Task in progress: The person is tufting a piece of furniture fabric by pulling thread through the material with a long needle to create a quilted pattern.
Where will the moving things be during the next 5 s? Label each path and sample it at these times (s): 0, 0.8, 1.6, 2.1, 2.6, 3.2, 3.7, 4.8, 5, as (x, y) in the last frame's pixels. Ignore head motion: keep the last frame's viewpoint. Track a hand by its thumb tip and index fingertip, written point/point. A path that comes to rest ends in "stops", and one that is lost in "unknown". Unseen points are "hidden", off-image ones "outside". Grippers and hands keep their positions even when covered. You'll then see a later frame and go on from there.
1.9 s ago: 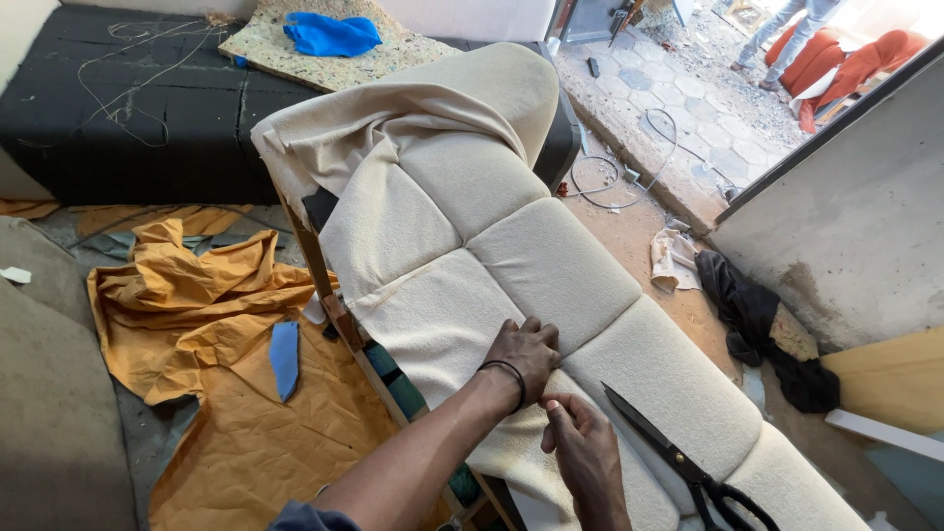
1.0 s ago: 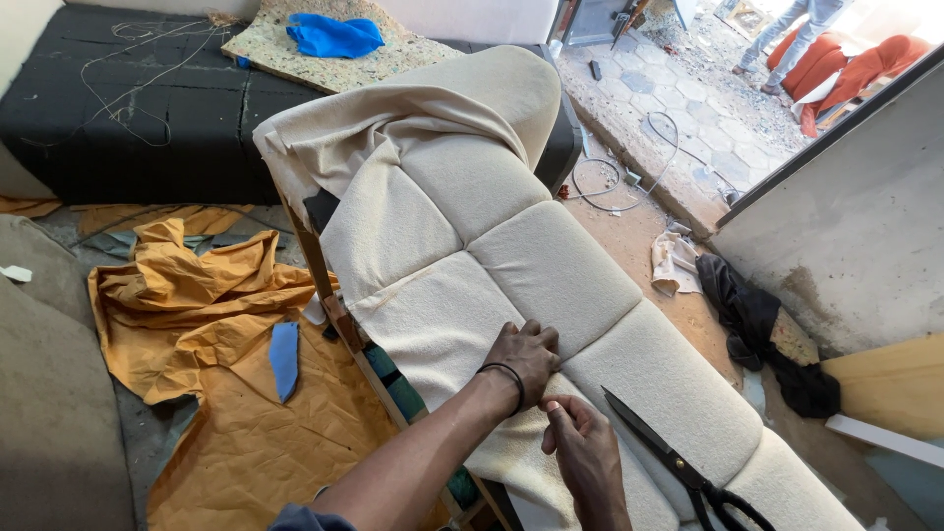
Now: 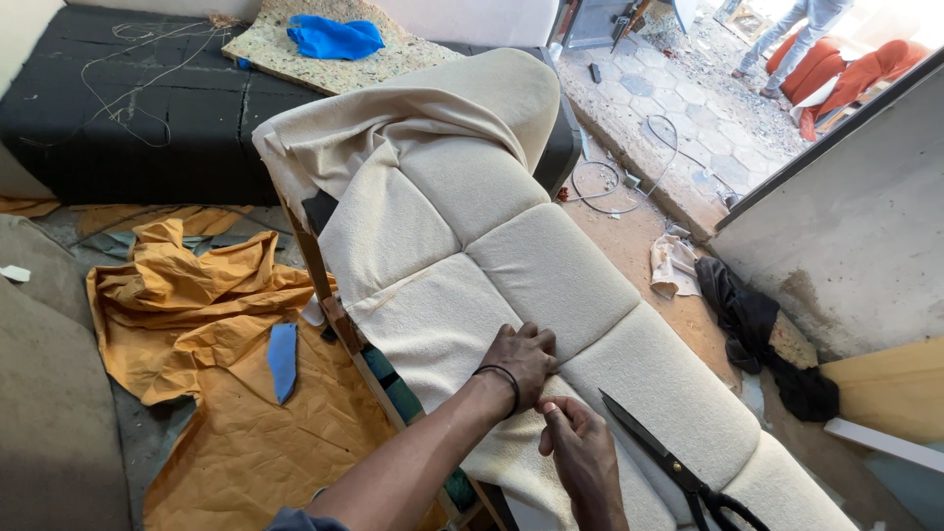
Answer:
left hand: (549, 404)/(548, 377) (551, 401)/(549, 378) (552, 397)/(550, 377) (552, 379)/(552, 377) (541, 349)/(542, 346) (497, 336)/(506, 313) (470, 282)/(474, 279) (517, 385)/(543, 357) (530, 389)/(541, 361)
right hand: (546, 405)/(531, 408) (546, 404)/(532, 409) (546, 404)/(533, 408) (570, 390)/(560, 383) (547, 408)/(537, 398) (543, 377)/(537, 371) (471, 314)/(472, 295) (565, 431)/(583, 411) (547, 426)/(573, 397)

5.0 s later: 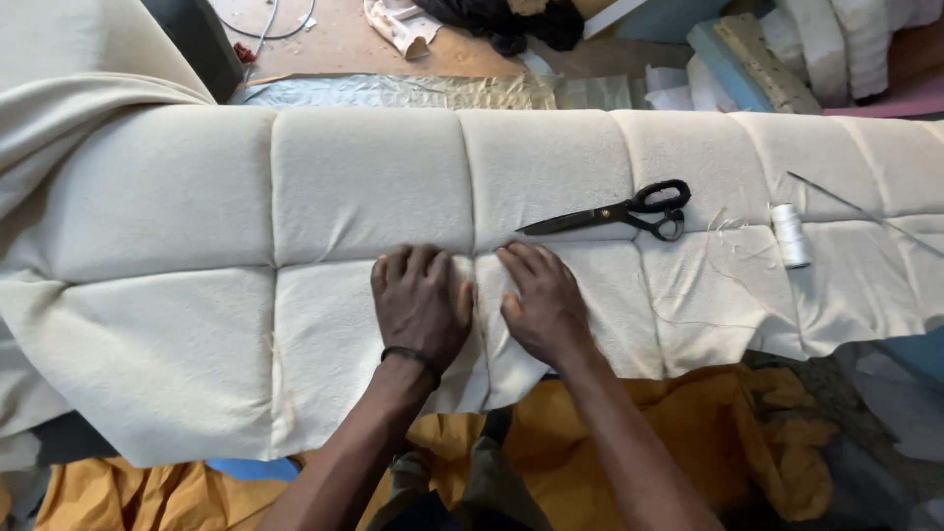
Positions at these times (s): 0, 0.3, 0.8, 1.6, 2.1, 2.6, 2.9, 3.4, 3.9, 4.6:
left hand: (469, 287)/(450, 258) (496, 285)/(497, 258) (588, 287)/(587, 251) (548, 296)/(545, 249) (501, 273)/(512, 245) (482, 286)/(481, 258) (485, 276)/(481, 266) (483, 281)/(480, 262) (498, 274)/(486, 258) (734, 291)/(727, 249)
right hand: (510, 295)/(499, 253) (536, 286)/(523, 251) (598, 273)/(583, 243) (611, 272)/(589, 245) (535, 284)/(522, 256) (510, 302)/(492, 264) (514, 289)/(494, 258) (512, 287)/(489, 260) (514, 284)/(493, 257) (764, 246)/(742, 225)

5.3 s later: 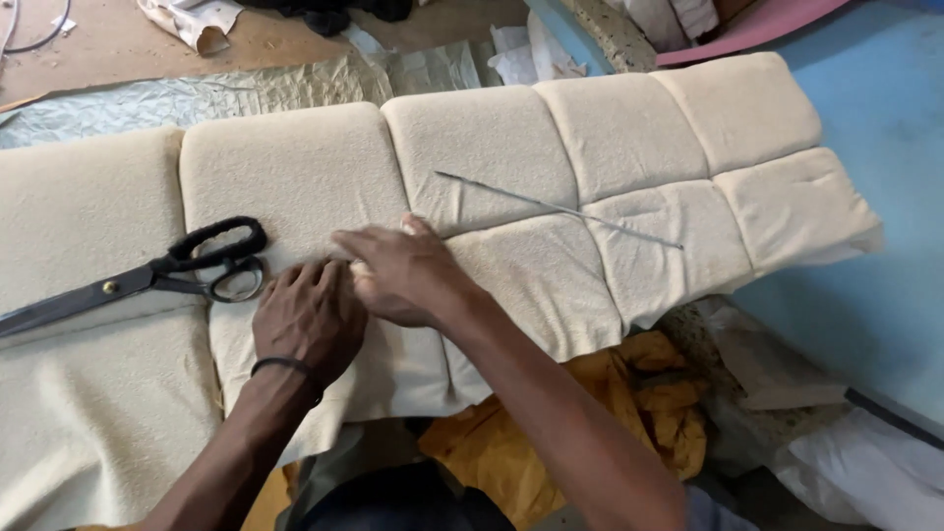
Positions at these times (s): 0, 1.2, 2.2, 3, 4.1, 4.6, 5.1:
long metal upholstery needle: (563, 209) (563, 209) (573, 205) (617, 160) (677, 141) stops
left hand: (358, 296)/(345, 276) (367, 225)/(300, 194) (514, 259)/(522, 229) (461, 179)/(406, 166) (430, 128)/(401, 177) (538, 242)/(533, 231) (544, 243)/(536, 221)
right hand: (362, 279)/(337, 239) (526, 245)/(495, 233) (576, 213)/(560, 210) (587, 167)/(589, 135) (504, 233)/(483, 230) (580, 214)/(564, 215) (566, 233)/(553, 234)

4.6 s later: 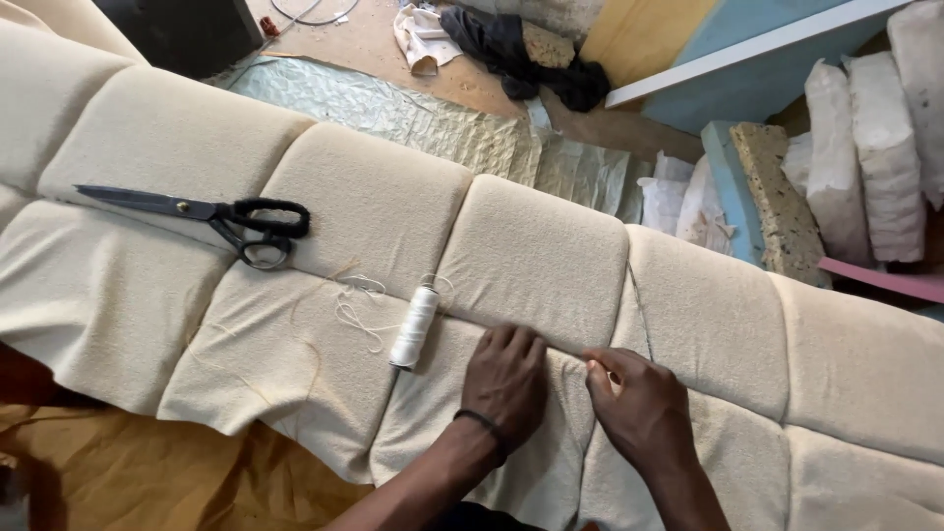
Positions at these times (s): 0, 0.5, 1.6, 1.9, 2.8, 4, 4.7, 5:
left hand: (538, 368)/(542, 355) (550, 372)/(556, 346) (554, 325)/(572, 298) (547, 385)/(548, 359) (538, 359)/(539, 340) (537, 389)/(541, 345) (490, 354)/(480, 331) (486, 370)/(476, 320)
right hand: (594, 367)/(582, 358) (568, 377)/(561, 369) (596, 343)/(600, 338) (561, 379)/(556, 356) (567, 385)/(577, 374) (553, 393)/(562, 362) (491, 373)/(495, 331) (556, 390)/(548, 345)

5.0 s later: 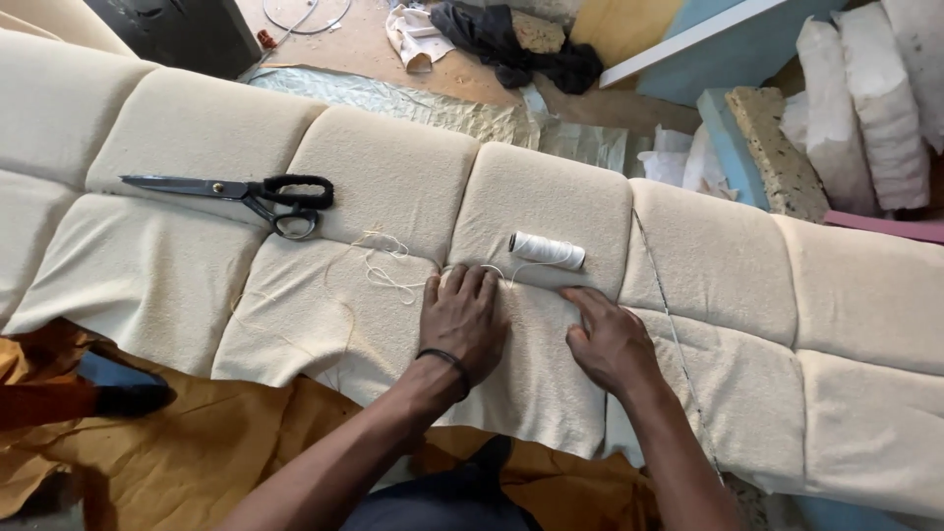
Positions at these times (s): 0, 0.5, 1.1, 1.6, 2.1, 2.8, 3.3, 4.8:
left hand: (509, 321)/(495, 276) (570, 347)/(575, 314) (578, 330)/(586, 298) (620, 340)/(626, 308) (642, 334)/(637, 310) (643, 346)/(641, 319) (672, 371)/(642, 316) (571, 301)/(565, 292)
right hand: (577, 330)/(565, 293) (582, 330)/(554, 290) (615, 322)/(589, 300) (676, 322)/(683, 307) (654, 331)/(642, 310) (654, 343)/(644, 311) (659, 331)/(645, 319) (623, 328)/(607, 308)

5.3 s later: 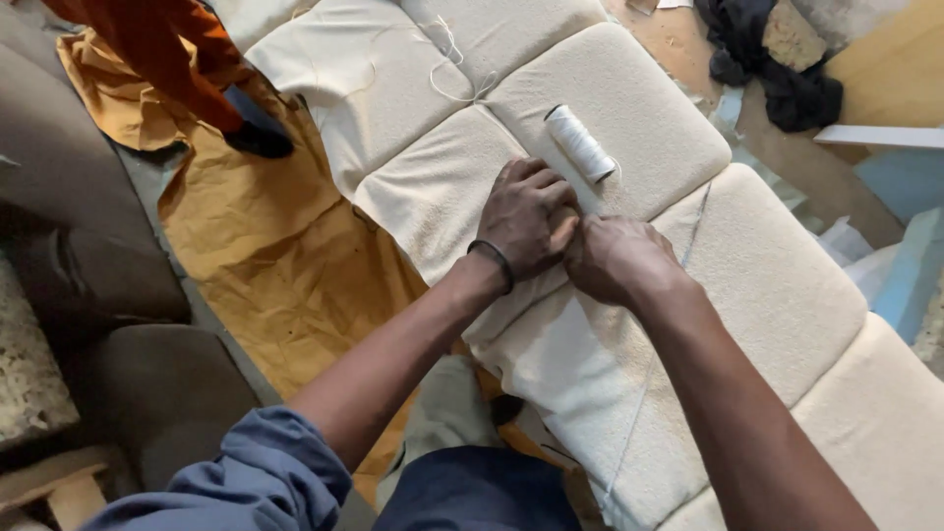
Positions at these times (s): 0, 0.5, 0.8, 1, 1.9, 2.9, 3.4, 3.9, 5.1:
left hand: (578, 218)/(570, 206) (582, 225)/(578, 219) (603, 244)/(601, 245) (600, 261)/(600, 254) (557, 231)/(568, 205) (538, 179)/(540, 179) (556, 175)/(554, 176) (551, 178)/(548, 179) (591, 189)/(576, 194)
right hand: (576, 254)/(586, 243) (580, 289)/(604, 252) (564, 300)/(588, 264) (612, 302)/(633, 281) (576, 241)/(579, 206) (551, 236)/(565, 196) (545, 246)/(563, 213) (548, 257)/(568, 218) (559, 278)/(577, 253)

